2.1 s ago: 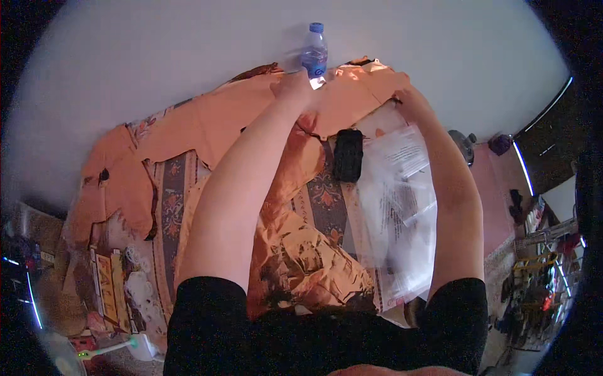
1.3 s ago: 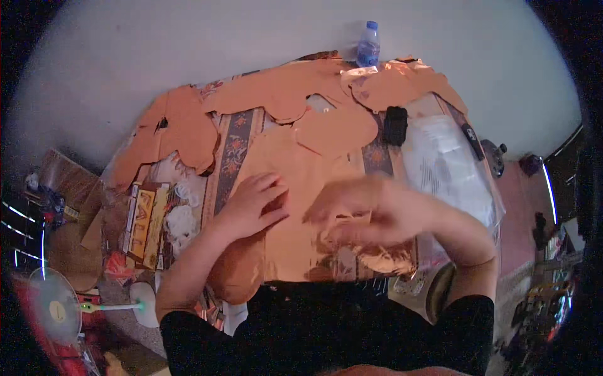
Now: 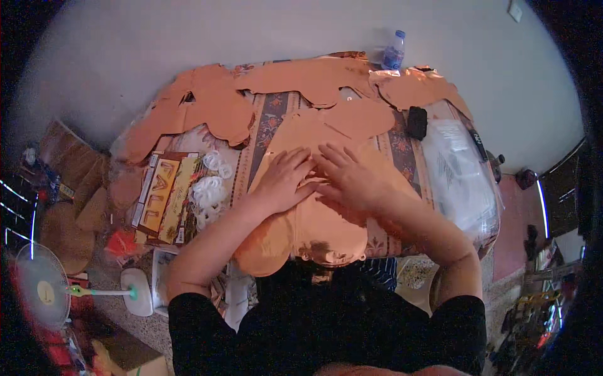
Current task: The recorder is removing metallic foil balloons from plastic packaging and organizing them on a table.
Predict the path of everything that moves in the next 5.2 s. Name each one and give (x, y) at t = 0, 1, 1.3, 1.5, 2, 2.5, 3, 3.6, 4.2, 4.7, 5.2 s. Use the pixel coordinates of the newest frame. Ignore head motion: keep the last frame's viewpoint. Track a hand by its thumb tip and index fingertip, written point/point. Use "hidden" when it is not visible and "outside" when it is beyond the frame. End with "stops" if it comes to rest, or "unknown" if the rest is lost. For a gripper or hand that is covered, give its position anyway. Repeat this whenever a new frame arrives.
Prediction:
layered set of rose-gold foil balloons: (316, 183) (309, 189) (308, 192) (308, 190) (308, 190) (307, 190) (306, 190) (310, 187) (323, 183) (328, 183) (331, 185)
left hand: (315, 184)/(313, 162) (292, 152)/(287, 132) (290, 154)/(285, 135) (289, 148)/(282, 132) (288, 153)/(283, 134) (297, 157)/(292, 139) (293, 151)/(292, 136) (296, 164)/(297, 145) (329, 151)/(332, 142) (338, 151)/(340, 137) (339, 152)/(340, 136)
right hand: (323, 187)/(319, 158) (313, 203)/(309, 165) unknown

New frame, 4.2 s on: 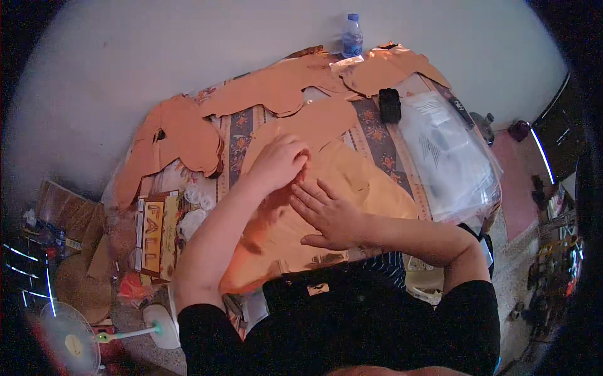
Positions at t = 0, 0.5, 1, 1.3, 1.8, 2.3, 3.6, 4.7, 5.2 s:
layered set of rose-gold foil balloons: (311, 188) (318, 184) (321, 185) (317, 185) (314, 188) (300, 202) (296, 200) (291, 198) (308, 197)
left hand: (304, 158)/(305, 148) (313, 155)/(312, 141) (314, 157)/(312, 139) (311, 153)/(310, 144) (312, 153)/(311, 144) (300, 153)/(308, 137) (298, 144)/(304, 142) (295, 146)/(301, 134) (319, 144)/(325, 132)
right hand: (304, 240)/(295, 196) (302, 242)/(294, 198) (377, 182)/(382, 170) (377, 178)/(383, 172) (340, 170)/(336, 158) (307, 187)/(302, 180) (309, 193)/(312, 153) (307, 199)/(310, 157) (331, 198)/(333, 156)

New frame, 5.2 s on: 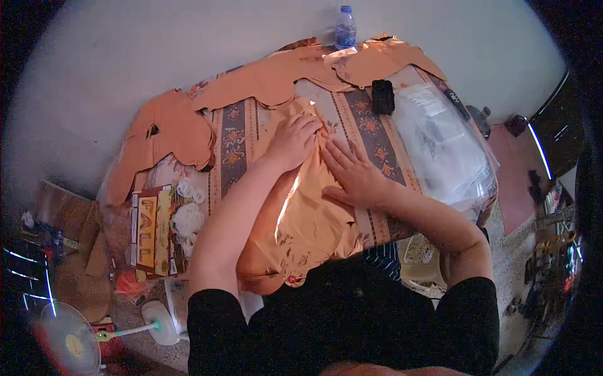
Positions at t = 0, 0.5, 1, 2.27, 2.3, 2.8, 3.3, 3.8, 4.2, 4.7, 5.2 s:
left hand: (312, 136)/(318, 124) (321, 116)/(324, 110) (323, 126)/(323, 110) (295, 148)/(295, 131) (296, 147)/(296, 130) (307, 137)/(309, 126) (310, 139)/(311, 126) (311, 140)/(308, 125) (311, 147)/(311, 125) stops

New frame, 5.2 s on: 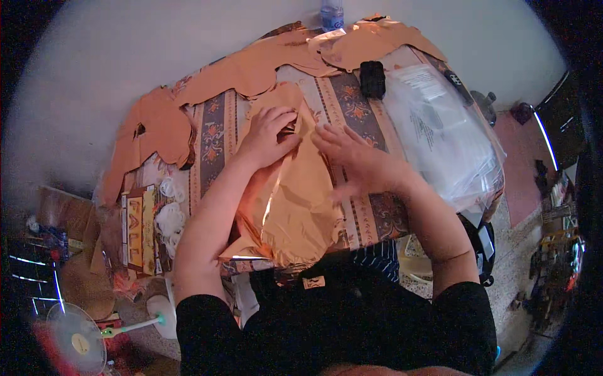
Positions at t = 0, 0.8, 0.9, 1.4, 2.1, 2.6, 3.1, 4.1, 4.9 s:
layered set of rose-gold foil balloons: (284, 179) (284, 181) (284, 182) (282, 183) (287, 178) (284, 177) (278, 183) (273, 196) (299, 183)
left hand: (295, 137)/(293, 115) (293, 136)/(291, 117) (294, 140)/(292, 121) (292, 133)/(292, 115) (300, 127)/(301, 110) (287, 132)/(287, 115) (265, 156)/(263, 140) (233, 269)/(244, 266) (278, 214)/(279, 195)
right hand: (332, 201)/(315, 135) (311, 168)/(311, 127) (312, 168)/(312, 127) (310, 168)/(304, 129) (317, 160)/(311, 125) (319, 172)/(315, 140) (322, 170)/(314, 140) (324, 162)/(313, 132) (327, 162)/(315, 132)

